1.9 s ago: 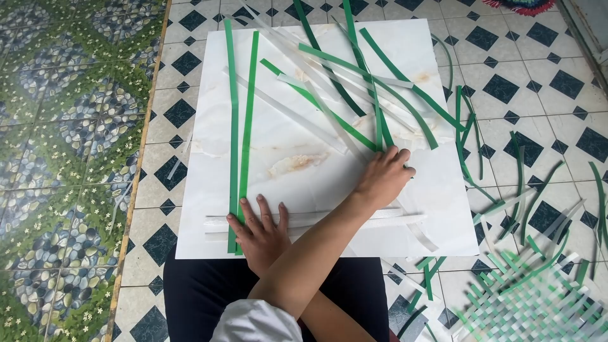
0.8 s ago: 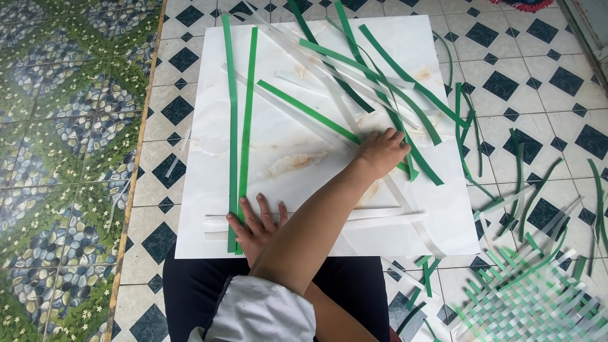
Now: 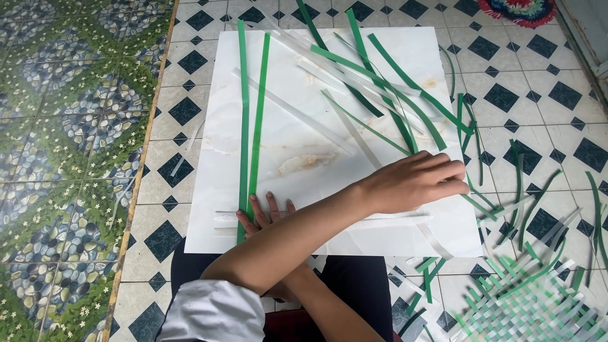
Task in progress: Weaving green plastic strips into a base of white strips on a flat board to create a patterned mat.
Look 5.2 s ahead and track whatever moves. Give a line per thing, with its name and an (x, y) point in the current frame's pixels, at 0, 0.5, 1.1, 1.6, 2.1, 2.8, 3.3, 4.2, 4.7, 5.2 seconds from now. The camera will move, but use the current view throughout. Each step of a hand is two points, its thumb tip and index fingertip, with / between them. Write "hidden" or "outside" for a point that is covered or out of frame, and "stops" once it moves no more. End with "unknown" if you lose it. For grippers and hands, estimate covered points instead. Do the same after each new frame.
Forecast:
short bright green strip: (407, 153) (9, 151) (185, 212) (163, 202) (217, 147) (202, 199) (212, 164) (237, 151) stops
left hand: (442, 178)/(461, 185) outside (157, 254)/(148, 264) (113, 290)/(119, 278) (184, 257)/(185, 249) (211, 254)/(209, 247) (211, 239)/(208, 225) (203, 229)/(207, 214) (209, 234)/(214, 229) (217, 230)/(217, 231)

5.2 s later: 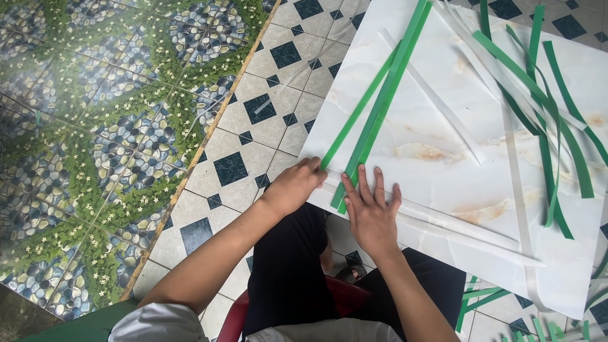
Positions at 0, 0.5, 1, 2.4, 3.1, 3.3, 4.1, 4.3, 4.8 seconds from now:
translucent white strip: (418, 209) (418, 209) (418, 209) (418, 209) (415, 200) (413, 197) (423, 179) stops
left hand: (318, 184)/(317, 184) (320, 190)/(313, 181) (311, 172)/(315, 155) (343, 200)/(353, 165) (348, 204)/(361, 169) (349, 205)/(361, 169) (347, 208)/(360, 168) (332, 198)/(351, 148) (341, 196)/(355, 166)
right hand: (349, 200)/(342, 177) (348, 200)/(341, 177) (348, 200)/(341, 176) (346, 199)/(358, 162) (352, 192)/(368, 160) (348, 198)/(364, 161) (352, 197)/(360, 164) (351, 197)/(360, 164) (347, 199)/(354, 170)

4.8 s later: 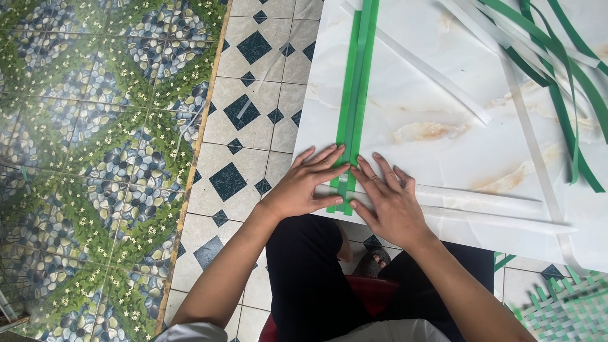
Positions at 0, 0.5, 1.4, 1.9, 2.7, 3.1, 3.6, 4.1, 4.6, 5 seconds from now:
translucent white strip: (419, 65) (419, 65) (419, 65) (409, 60) (393, 152) (400, 158) (418, 172) (443, 190) (437, 213) (437, 213)
left hand: (344, 202)/(352, 166) (343, 205)/(351, 157) (360, 209)/(361, 162) (360, 206)/(361, 159) (360, 207)/(359, 160) (360, 204)/(360, 158) (360, 209)/(359, 163) (359, 209)/(358, 163) (349, 206)/(333, 150) (330, 202)/(329, 180)
right hand: (351, 203)/(352, 171) (352, 202)/(352, 170) (364, 196)/(368, 159) (452, 100)/(461, 90) (452, 159)/(477, 175) (449, 166)/(464, 152) (375, 161)/(374, 151) (390, 186)/(398, 162) (379, 208)/(372, 186) (380, 206)/(375, 188)

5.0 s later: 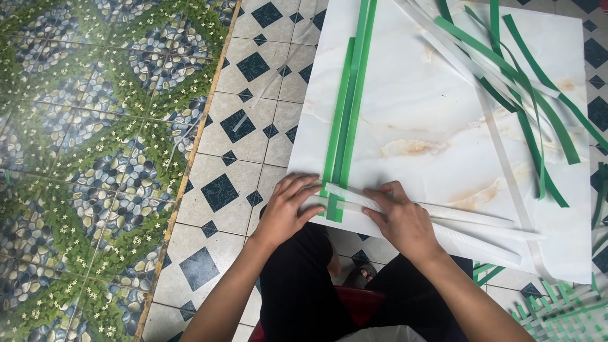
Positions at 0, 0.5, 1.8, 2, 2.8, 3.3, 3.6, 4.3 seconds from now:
translucent white strip: (423, 221) (421, 222) (407, 219) (409, 219) (406, 219) (406, 223) (402, 226) (406, 222)
left hand: (324, 208)/(323, 187) (323, 209)/(326, 187) (322, 200)/(320, 200) (329, 206)/(323, 201) (331, 214)/(331, 196) (345, 217)/(337, 186) (345, 215)/(338, 194) (334, 220)/(336, 193)
right hand: (370, 214)/(366, 196) (370, 214)/(367, 200) (358, 210)/(357, 203) (357, 211)/(355, 205) (353, 213)/(349, 203) (353, 213)/(348, 203) (355, 210)/(349, 201) (358, 215)/(350, 190)

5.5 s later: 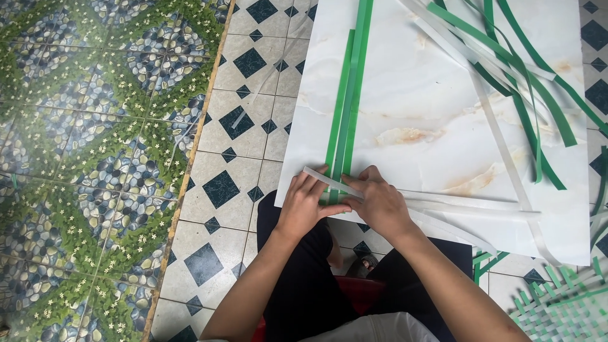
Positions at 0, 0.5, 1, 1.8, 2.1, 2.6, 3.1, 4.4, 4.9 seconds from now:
translucent white strip: (399, 207) (394, 207) (487, 269) (564, 262) (587, 228) (469, 190) (421, 182) (421, 148) (439, 159)
left hand: (348, 205)/(331, 182) (356, 213)/(344, 165) (347, 199)/(348, 164) (344, 197)/(349, 164) (344, 196)/(348, 163) (341, 194)/(342, 160) (340, 194)/(334, 152) (342, 196)/(332, 152) (345, 199)/(332, 153)
right hand: (350, 202)/(343, 180) (347, 201)/(340, 180) (446, 257)/(476, 245) (543, 238)/(559, 234) (561, 208)/(586, 202) (396, 177)/(407, 180) (367, 168)/(381, 176) (380, 126)/(383, 141) (364, 142)/(374, 156)

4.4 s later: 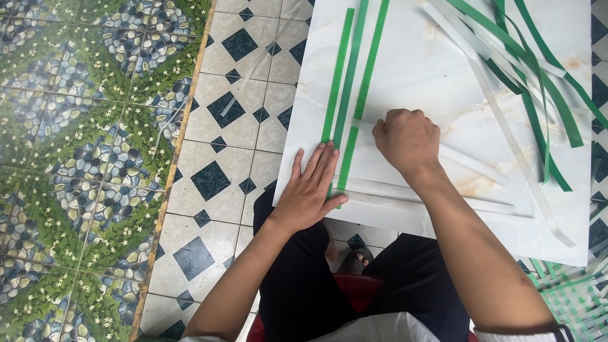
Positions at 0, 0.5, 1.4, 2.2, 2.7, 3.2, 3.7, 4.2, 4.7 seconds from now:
short bright green strip: (333, 101) (333, 101) (333, 101) (333, 101) (325, 108) (325, 107) (330, 111) (319, 112) (313, 112)
translucent white strip: (432, 147) (452, 159) (444, 167) (420, 182) (414, 184) (414, 187) (412, 186) (409, 182) (407, 178)
translucent white strip: (409, 193) (409, 193) (409, 193) (409, 193) (423, 197) (420, 195) (416, 194) (412, 195) (411, 197)
left hand: (349, 198)/(339, 150) (351, 200)/(338, 150) (353, 204)/(331, 146) (353, 205)/(334, 148) (327, 203)/(323, 145) (328, 204)/(335, 147) (318, 207)/(324, 139) (321, 206)/(319, 150) (320, 198)/(321, 172)
right hand: (389, 122)/(392, 138) (371, 138)/(381, 153) (380, 151)/(375, 158) (354, 172)/(357, 168) (356, 200)/(356, 172) (343, 205)/(350, 165) (339, 206)/(348, 165) (343, 198)/(351, 166) (343, 200)/(350, 169)

